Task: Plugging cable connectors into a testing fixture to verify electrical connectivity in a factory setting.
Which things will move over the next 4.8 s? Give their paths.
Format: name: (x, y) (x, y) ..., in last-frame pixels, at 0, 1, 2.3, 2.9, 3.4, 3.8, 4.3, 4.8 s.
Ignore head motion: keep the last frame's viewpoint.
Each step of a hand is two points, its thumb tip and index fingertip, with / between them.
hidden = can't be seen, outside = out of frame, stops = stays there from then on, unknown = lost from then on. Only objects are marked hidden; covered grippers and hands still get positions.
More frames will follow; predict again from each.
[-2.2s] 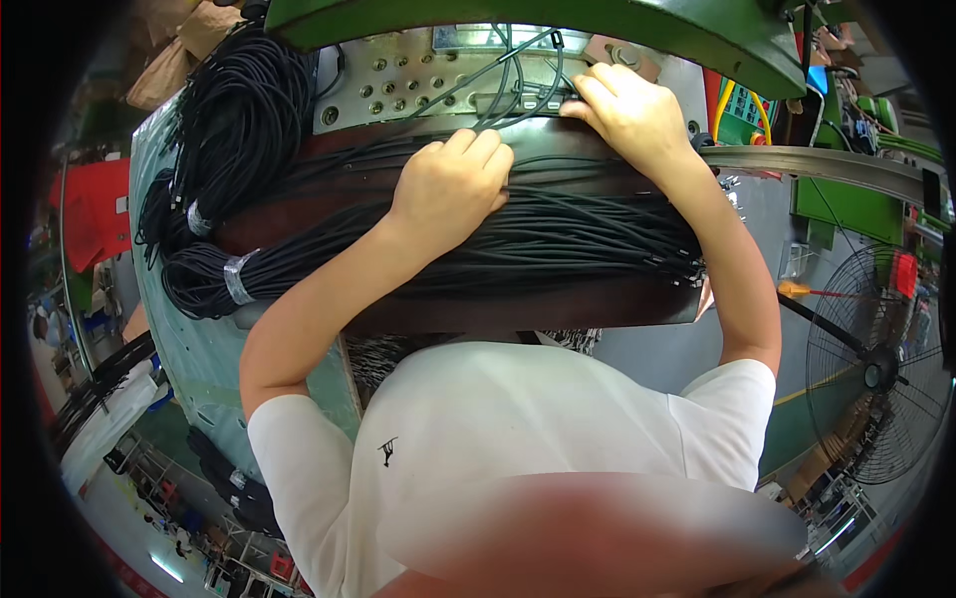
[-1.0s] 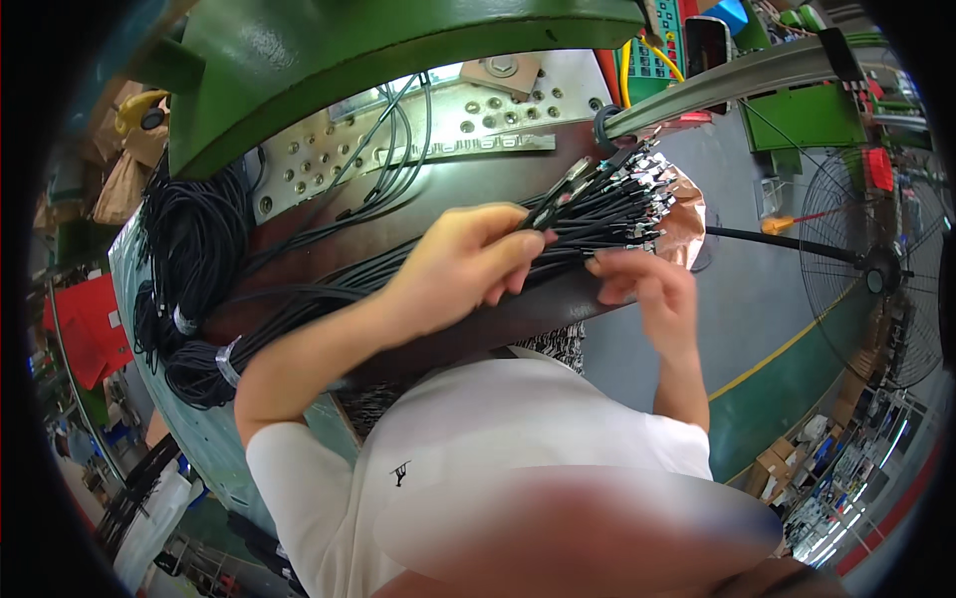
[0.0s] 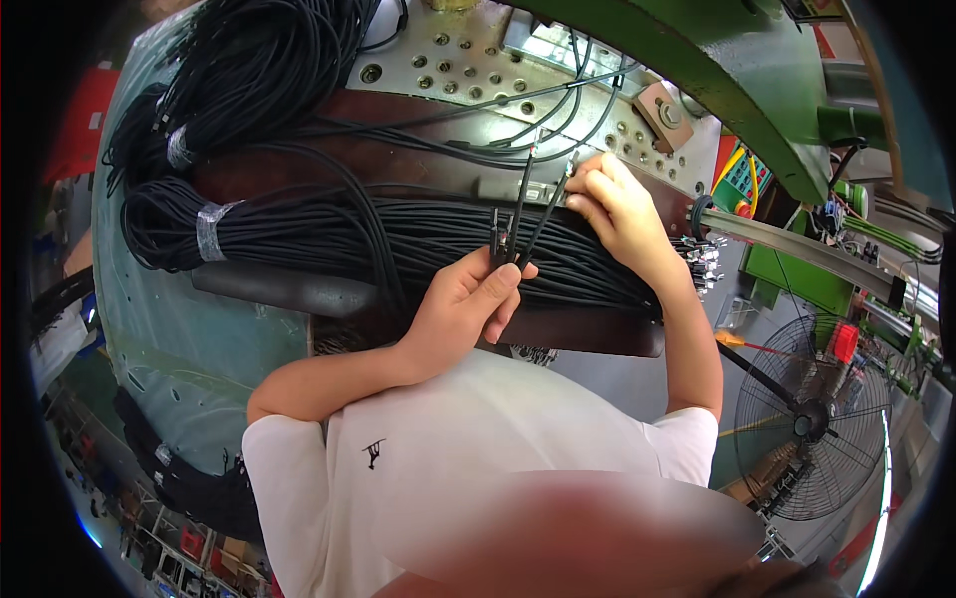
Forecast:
slotted metal fixture bar: (538, 193) (531, 199) (548, 204) (548, 204) (548, 204) (548, 204) (548, 204) (564, 205)
small bunch of black cables: (511, 254) (503, 259) (546, 260) (552, 262) (564, 267) (583, 278) (557, 298) (571, 299)
left hand: (513, 264)/(530, 278) (527, 283)/(536, 302) (529, 272)/(529, 293) (532, 274)/(525, 287) (525, 265)/(513, 264) (534, 281)/(516, 273) (528, 312)/(517, 310) (526, 228)/(552, 210)
right hand: (569, 203)/(574, 187) (565, 202)/(561, 189) (637, 221)/(632, 214) (592, 237)/(582, 228) (560, 243)/(568, 219) (585, 239)/(608, 222) (574, 272)/(589, 262) (609, 221)/(615, 209)

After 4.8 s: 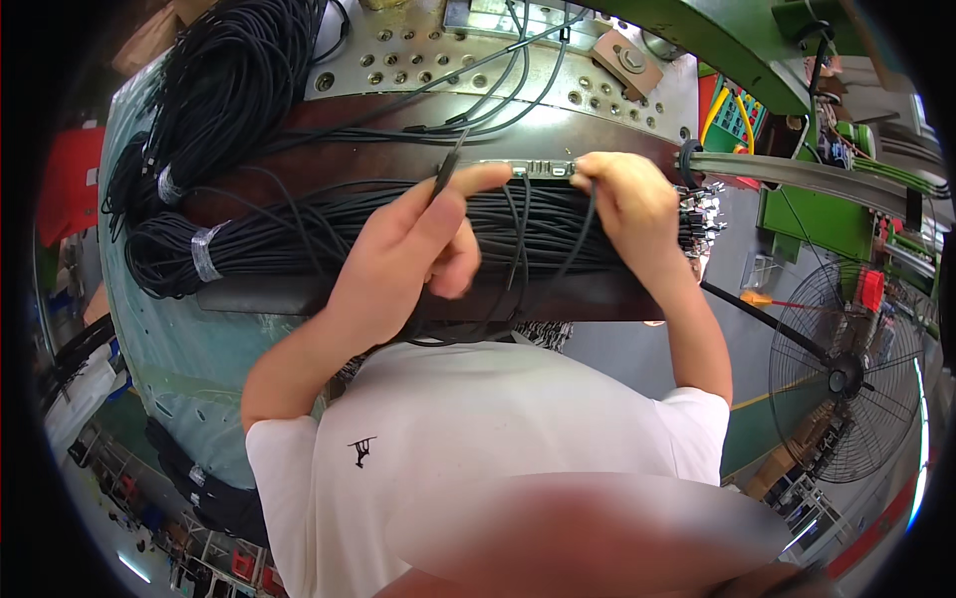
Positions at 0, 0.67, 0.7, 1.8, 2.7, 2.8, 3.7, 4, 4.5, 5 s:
slotted metal fixture bar: (535, 170) (518, 170) (518, 169) (544, 168) (513, 165) (513, 167) (529, 175) (529, 175) (529, 175) (514, 87)
slotted metal fixture bar: hidden hidden hidden hidden hidden hidden (525, 30) (476, 75) (510, 47) (510, 47)
small bunch of black cables: (496, 99) (496, 99) (496, 99) (496, 99) (529, 86) (531, 86) (522, 93) (230, 116) hidden hidden
small bunch of black cables: (515, 254) (522, 247) (523, 249) (538, 246) (525, 243) (528, 243) (534, 257) (534, 257) (534, 257) (544, 197)
black plastic sprue: hidden hidden hidden hidden hidden hidden hidden (480, 82) (536, 95) (540, 99)
left hand: (475, 193)/(512, 174) (497, 204)/(504, 236) (497, 202)/(505, 235) (498, 165)/(502, 155) (564, 26)/(578, 54) (563, 29)/(575, 59) (528, 91)/(526, 133) (152, 63)/(166, 72) (457, 174)/(464, 149) (531, 134)/(540, 158)
right hand: (588, 180)/(589, 166) (566, 178)/(576, 173) (566, 179)/(574, 173) (577, 186)/(595, 174) (581, 194)/(595, 175) (581, 192)/(597, 175) (541, 48)/(559, 44) (501, 93)/(517, 70) (566, 124)/(579, 119) (564, 117)/(554, 91)

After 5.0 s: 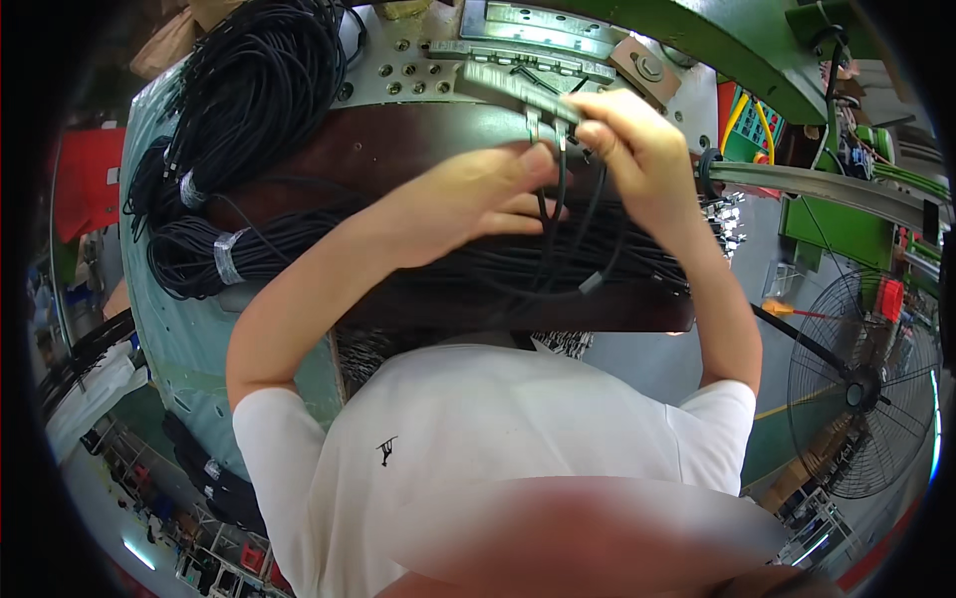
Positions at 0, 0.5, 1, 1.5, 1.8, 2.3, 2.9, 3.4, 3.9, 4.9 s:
slotted metal fixture bar: (520, 58) (520, 58) (520, 58) (520, 58) (520, 58) (520, 58) hidden hidden hidden (559, 138)
small bunch of black cables: (560, 209) (532, 111) (540, 121) stops
black plastic sprue: (541, 81) (541, 81) (541, 81) (541, 81) (541, 81) (541, 81) (541, 81) (557, 105) (612, 112) hidden
left hand: (548, 146)/(558, 169) outside/(581, 8) outside (515, 12)/(504, 4) (408, 353)/(410, 335) (378, 305)/(375, 289) (405, 323)/(409, 299) (567, 208)/(586, 154) (452, 331)/(437, 317) (421, 240)/(419, 194)
right hand: (581, 127)/(572, 101) (589, 34)/(588, 21) (608, 47)/(603, 36) (604, 49)/(613, 29) (762, 300)/(777, 286) (618, 313)/(622, 305) (620, 314)/(628, 307) (634, 137)/(631, 125) (626, 138)/(641, 127) (612, 134)/(600, 113)

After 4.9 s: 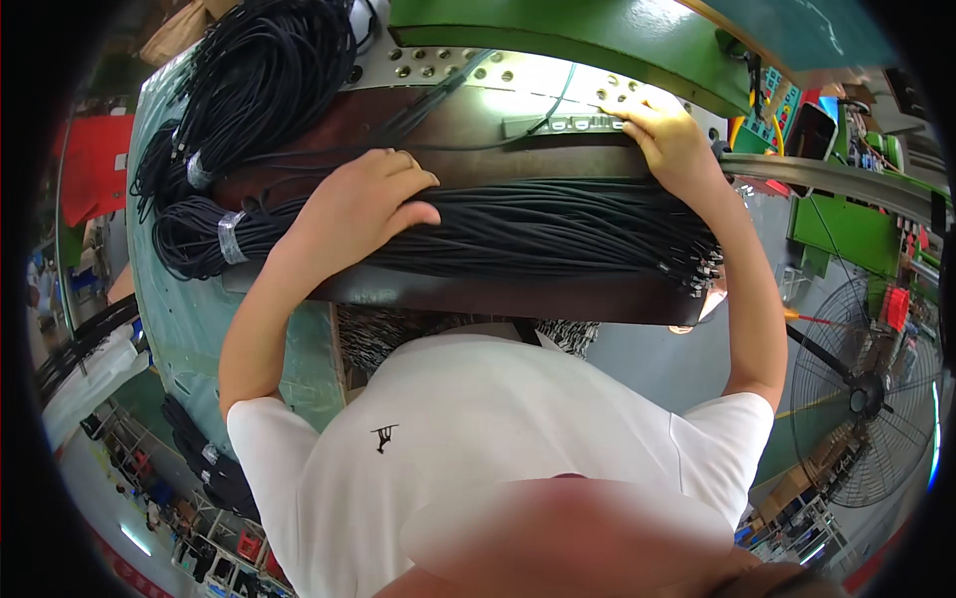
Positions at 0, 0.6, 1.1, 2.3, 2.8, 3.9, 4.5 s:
slotted metal fixture bar: (568, 124) (604, 126) (604, 126) (542, 169) (534, 167) (510, 172) (518, 165)
small bunch of black cables: hidden (501, 213) (717, 287) (512, 219) (508, 222) (518, 221) (530, 218)
left hand: (426, 222)/(426, 176) (476, 234)/(466, 210) (707, 309)/(688, 315) (531, 225)/(556, 232) (527, 241)/(554, 253) (550, 244)/(576, 260) (546, 238)/(565, 261)
right hand: (622, 123)/(610, 102) (699, 243)/(698, 216) (730, 256)/(730, 221) (580, 178)/(582, 158) (556, 206)/(540, 185) (572, 184)/(564, 164) (575, 174)/(571, 165)

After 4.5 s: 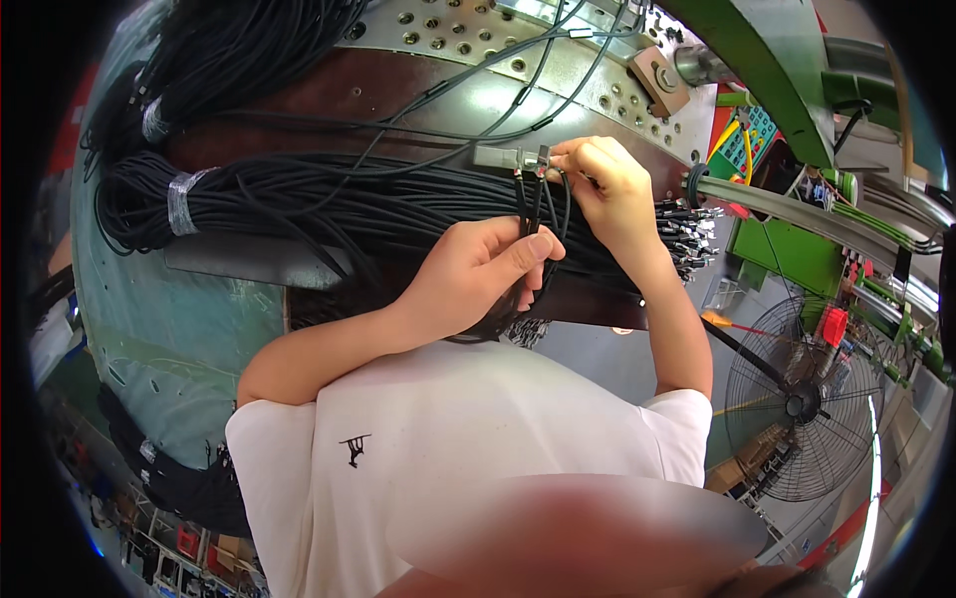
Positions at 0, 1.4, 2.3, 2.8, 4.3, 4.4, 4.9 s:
slotted metal fixture bar: hidden hidden hidden (507, 69) (528, 71) stops
slotted metal fixture bar: (535, 160) (594, 168) (598, 180) (598, 180) hidden hidden hidden
small bunch of black cables: (520, 93) (520, 93) (551, 119) (242, 49) hidden hidden hidden
small bunch of black cables: (538, 217) (570, 250) (555, 121) stops
left hand: (544, 238)/(554, 262) (530, 140)/(518, 127) (607, 78)/(611, 113) unknown
right hand: (564, 174)/(564, 165) (609, 192)/(617, 184) (638, 42)/(648, 43) (568, 99)/(583, 80) (617, 48)/(625, 39) (624, 48)/(631, 39) (629, 43)/(636, 32)

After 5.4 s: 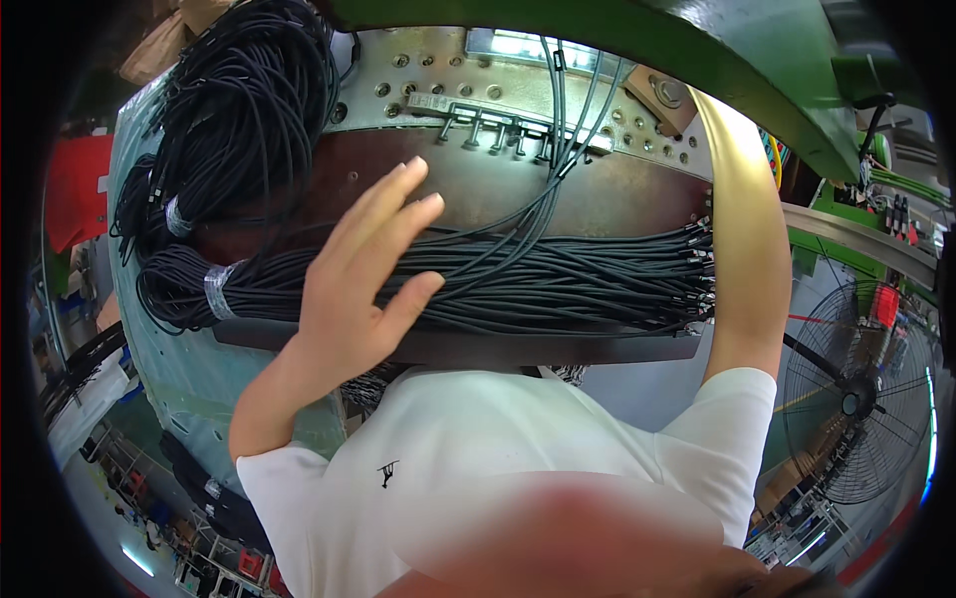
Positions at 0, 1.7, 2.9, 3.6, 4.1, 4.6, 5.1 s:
slotted metal fixture bar: (508, 120) (508, 120) (548, 146) (550, 150) (544, 203) (576, 190) (553, 189)
small bunch of black cables: hidden hidden hidden hidden (557, 269) (703, 320) (560, 285)
black plastic sprue: (508, 132) (508, 132) (544, 114) hidden hidden hidden hidden
left hand: (441, 275)/(444, 197) (385, 316)/(381, 294) (458, 120)/(454, 98) (487, 255)/(479, 233) (547, 292)/(516, 268) (697, 346)/(667, 361) (567, 298)/(587, 312)
right hand: (633, 41)/(634, 30) (629, 321)/(634, 313) (584, 118)/(595, 129) (638, 216)/(644, 178) (593, 215)/(589, 188) (714, 306)/(717, 283) (597, 203)/(602, 164)

